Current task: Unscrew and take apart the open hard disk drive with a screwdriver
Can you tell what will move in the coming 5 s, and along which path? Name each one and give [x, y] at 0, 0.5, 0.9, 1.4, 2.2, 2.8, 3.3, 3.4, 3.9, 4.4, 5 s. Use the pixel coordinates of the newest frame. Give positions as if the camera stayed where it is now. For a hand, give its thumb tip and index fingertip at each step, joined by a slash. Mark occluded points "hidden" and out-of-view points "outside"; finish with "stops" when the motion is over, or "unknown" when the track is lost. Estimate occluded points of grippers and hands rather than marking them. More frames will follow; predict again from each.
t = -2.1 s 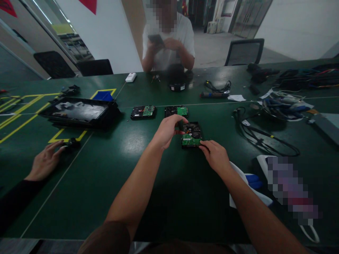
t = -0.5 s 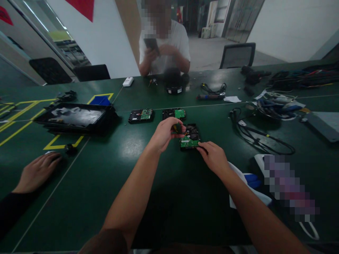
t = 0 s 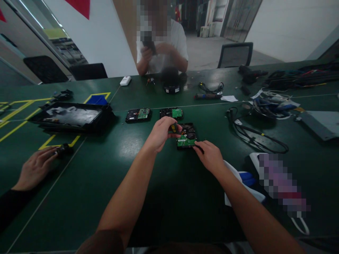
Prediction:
left hand: [176, 120]/[178, 121] [183, 120]/[186, 124] [180, 120]/[183, 124] [178, 119]/[181, 124] [178, 118]/[180, 119] [178, 118]/[179, 121] [178, 119]/[181, 122] [179, 119]/[181, 121] [178, 120]/[181, 122] [176, 118]/[180, 121] [174, 118]/[178, 118]

